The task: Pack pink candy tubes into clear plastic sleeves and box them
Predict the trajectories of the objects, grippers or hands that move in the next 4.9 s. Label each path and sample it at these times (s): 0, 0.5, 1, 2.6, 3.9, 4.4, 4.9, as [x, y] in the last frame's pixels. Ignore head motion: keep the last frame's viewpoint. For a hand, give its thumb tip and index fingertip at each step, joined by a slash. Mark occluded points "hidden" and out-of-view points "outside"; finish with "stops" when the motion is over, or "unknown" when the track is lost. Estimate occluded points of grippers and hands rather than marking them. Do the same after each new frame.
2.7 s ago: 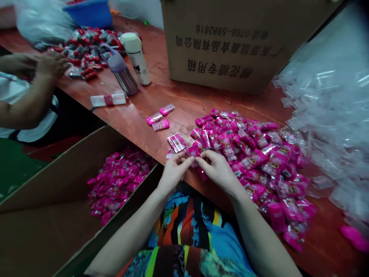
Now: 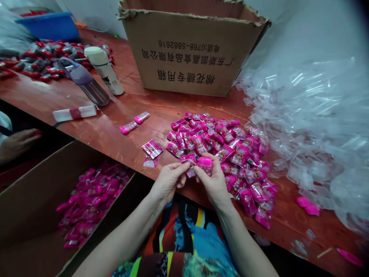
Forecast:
pink candy tube: [205, 162] [204, 158] [193, 166] hidden hidden hidden hidden
pink candy tube: [142, 118] [142, 118] [142, 118] [142, 118] [142, 118] [142, 118] [165, 125]
pink printed plastic sleeve: hidden hidden hidden hidden [178, 159] [185, 157] [193, 155]
left hand: [193, 162]/[190, 173] [187, 155]/[183, 166] [182, 152]/[181, 163] [187, 166]/[191, 174] [175, 164]/[175, 166] [146, 135]/[147, 135] [163, 129]/[165, 124]
right hand: [194, 166]/[201, 156] [202, 162]/[201, 152] [190, 170]/[193, 156] unknown

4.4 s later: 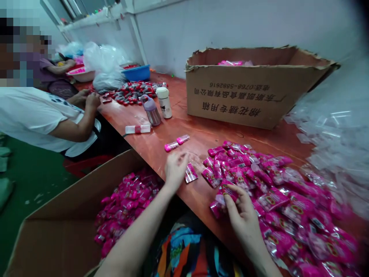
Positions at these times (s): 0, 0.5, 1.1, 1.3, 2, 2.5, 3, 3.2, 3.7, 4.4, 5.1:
pink candy tube: [183, 139] [206, 148] [208, 150] [208, 150] [204, 150] [215, 145] [228, 185] [233, 187] [243, 200] [245, 181] hidden
pink printed plastic sleeve: [227, 188] [236, 188] [229, 182] [224, 179] [184, 160] [193, 164] [218, 175] [224, 177] [239, 196] [243, 180] hidden
left hand: [190, 156]/[190, 156] [204, 153]/[205, 147] [232, 188]/[228, 193] [227, 184]/[221, 190] [190, 164]/[185, 170] [194, 161]/[192, 164] [218, 168]/[213, 177] [224, 173]/[217, 182] [243, 188]/[237, 199] [243, 196]/[239, 210] [198, 179]/[201, 177]

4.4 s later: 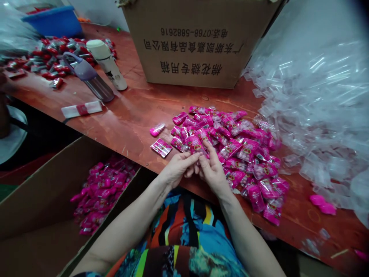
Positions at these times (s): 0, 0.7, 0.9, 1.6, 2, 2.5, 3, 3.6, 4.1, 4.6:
pink candy tube: [157, 129] [157, 129] [155, 134] [192, 142] [212, 144] [215, 142] [211, 145] [212, 144] [198, 149] [197, 152]
pink printed plastic sleeve: hidden hidden hidden [161, 146] [192, 152] [198, 147] [193, 150] [194, 153] [189, 146] [192, 145]
left hand: [202, 154]/[200, 167] [163, 151]/[167, 149] [165, 153]/[166, 148] [168, 151]/[171, 148] [187, 151]/[184, 145] [199, 149]/[191, 155] [198, 147]/[192, 157] [193, 145]/[188, 158] [186, 137]/[183, 151] [196, 147]/[192, 160]
right hand: [201, 155]/[203, 141] [184, 139]/[183, 130] [158, 131]/[153, 126] [180, 144]/[186, 141] [200, 148]/[204, 144] [204, 147]/[208, 142] [199, 150]/[205, 142] [200, 149]/[207, 140] [197, 153]/[198, 149] [190, 160]/[196, 144]

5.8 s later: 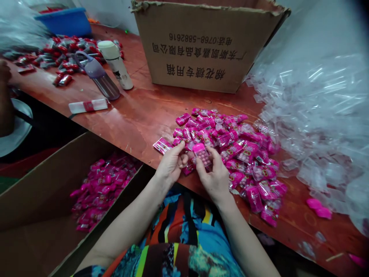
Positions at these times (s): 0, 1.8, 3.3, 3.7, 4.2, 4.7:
pink candy tube: [202, 155] [201, 144] hidden hidden hidden hidden
pink printed plastic sleeve: [201, 153] [201, 144] hidden hidden hidden hidden
stack of pink printed sleeves: [163, 145] [163, 145] [299, 208] [301, 217] stops
bunch of wrapped pink candy tubes: hidden hidden [235, 175] [221, 167] [170, 147] [115, 155]
left hand: [186, 141]/[186, 151] [183, 159]/[186, 170] [240, 206]/[248, 193] [212, 177]/[209, 150] [173, 157]/[168, 144] [118, 162]/[109, 150]
right hand: [197, 161]/[206, 147] [204, 153]/[205, 137] [307, 212]/[320, 207] [223, 184]/[243, 169] [176, 159]/[174, 145] [127, 163]/[112, 150]

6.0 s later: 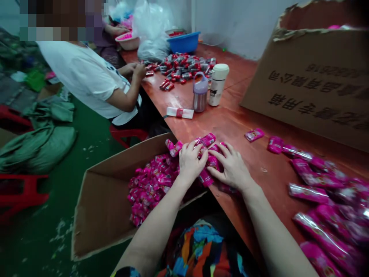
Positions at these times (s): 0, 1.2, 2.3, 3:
bunch of wrapped pink candy tubes: hidden [352, 214] [200, 179] hidden
bunch of wrapped pink candy tubes: hidden hidden [321, 177] [327, 171]
left hand: [206, 151]/[205, 146] [366, 174]/[350, 156] [200, 163]/[195, 153] [280, 142]/[272, 130]
right hand: [209, 168]/[209, 152] outside [205, 197]/[203, 174] [293, 182]/[322, 168]

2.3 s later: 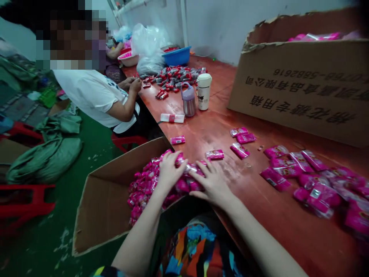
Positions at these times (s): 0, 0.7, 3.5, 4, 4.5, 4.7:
bunch of wrapped pink candy tubes: hidden outside outside outside [287, 192] [265, 184]
left hand: [186, 161]/[183, 152] [258, 138]/[252, 127] unknown
right hand: [192, 192]/[190, 171] [270, 173]/[294, 159] outside [366, 240]/outside [295, 211]/[310, 198] [269, 203]/[279, 186]

